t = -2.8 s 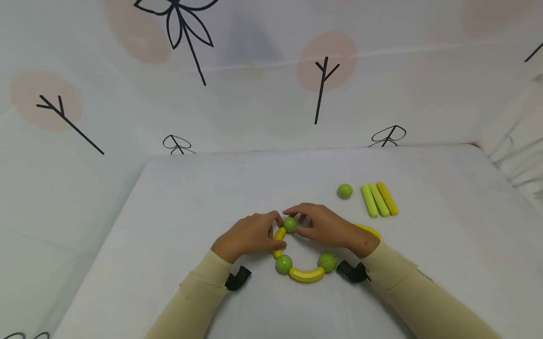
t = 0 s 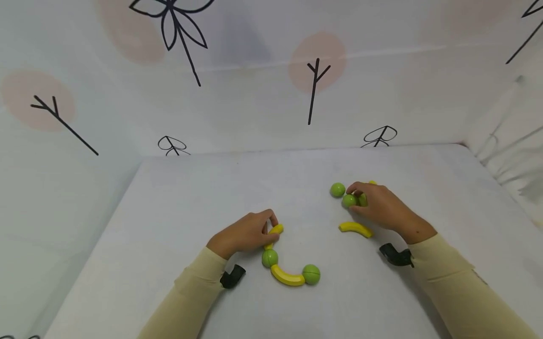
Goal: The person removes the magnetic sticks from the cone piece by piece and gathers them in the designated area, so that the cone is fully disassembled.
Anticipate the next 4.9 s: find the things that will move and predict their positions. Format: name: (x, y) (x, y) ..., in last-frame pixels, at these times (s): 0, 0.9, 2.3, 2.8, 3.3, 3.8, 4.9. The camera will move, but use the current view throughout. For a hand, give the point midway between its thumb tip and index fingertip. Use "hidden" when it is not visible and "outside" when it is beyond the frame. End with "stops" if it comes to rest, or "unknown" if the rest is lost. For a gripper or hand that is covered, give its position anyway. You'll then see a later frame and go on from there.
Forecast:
green magnetic ball: (270, 258) (270, 258) (278, 245) (278, 245) (279, 244) (279, 244) (283, 242)
green magnetic ball: (311, 274) (311, 274) (305, 283) (294, 290) (293, 289) (294, 289) (299, 285)
curved yellow magnetic stick: (272, 235) (273, 234) (291, 231) (297, 235) (330, 228) (354, 234) (356, 235)
curved yellow magnetic stick: (287, 278) (287, 278) (281, 272) (275, 273) (275, 271) (276, 271) (280, 268)
left hand: (285, 234) (286, 233) (292, 243) (290, 250) (289, 249) (289, 249) (294, 245)
right hand: (357, 202) (358, 201) (300, 234) (305, 241) (338, 233) (363, 240) (354, 239)

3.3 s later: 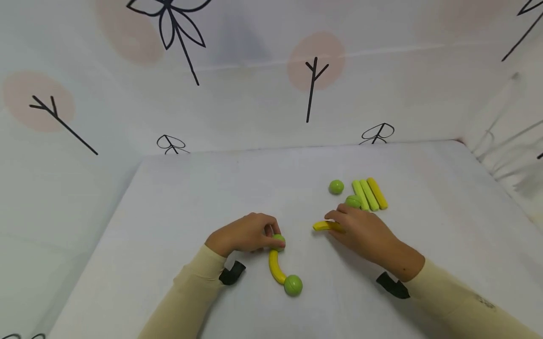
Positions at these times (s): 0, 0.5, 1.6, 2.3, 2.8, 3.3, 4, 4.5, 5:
green magnetic ball: (278, 241) (279, 241) (283, 239) (295, 236) (296, 235) (299, 230) (309, 210) (327, 199) (327, 200)
green magnetic ball: (293, 285) (293, 285) (298, 281) (297, 279) (297, 279) (286, 271) (283, 264) stops
curved yellow magnetic stick: (328, 225) (353, 231) stops
curved yellow magnetic stick: (275, 267) (275, 268) (280, 265) (286, 260) (287, 257) (284, 247) (284, 241) stops
left hand: (289, 246) (289, 246) (293, 242) (301, 235) (295, 249) (297, 244) (298, 239) stops
right hand: (337, 230) (361, 236) (352, 236) (309, 228) (303, 239) (305, 234) (314, 213) (333, 202) (336, 202)

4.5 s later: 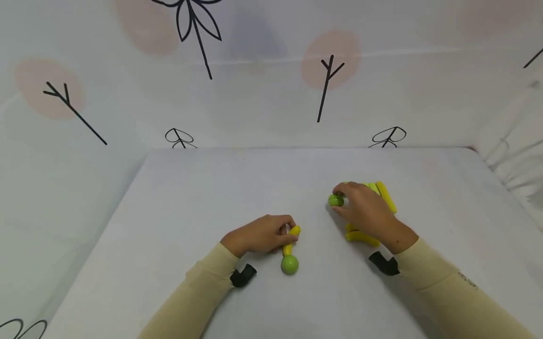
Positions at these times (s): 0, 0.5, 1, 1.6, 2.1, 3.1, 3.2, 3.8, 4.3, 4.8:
green magnetic ball: (289, 265) (290, 264) (290, 264) (291, 263) (293, 262) (297, 231) (298, 228) (298, 223) (301, 223) (324, 188)
curved yellow magnetic stick: (290, 240) (290, 240) (292, 239) (299, 240) (307, 239) (339, 209) (351, 211) (365, 248) stops
left hand: (304, 240) (304, 239) (304, 239) (310, 243) (314, 245) (309, 236) (310, 232) (309, 227) (314, 225) (336, 189)
right hand: (342, 203) (345, 204) (334, 217) (322, 232) (324, 240) (360, 215) (372, 217) (386, 252) (386, 259) (385, 260)

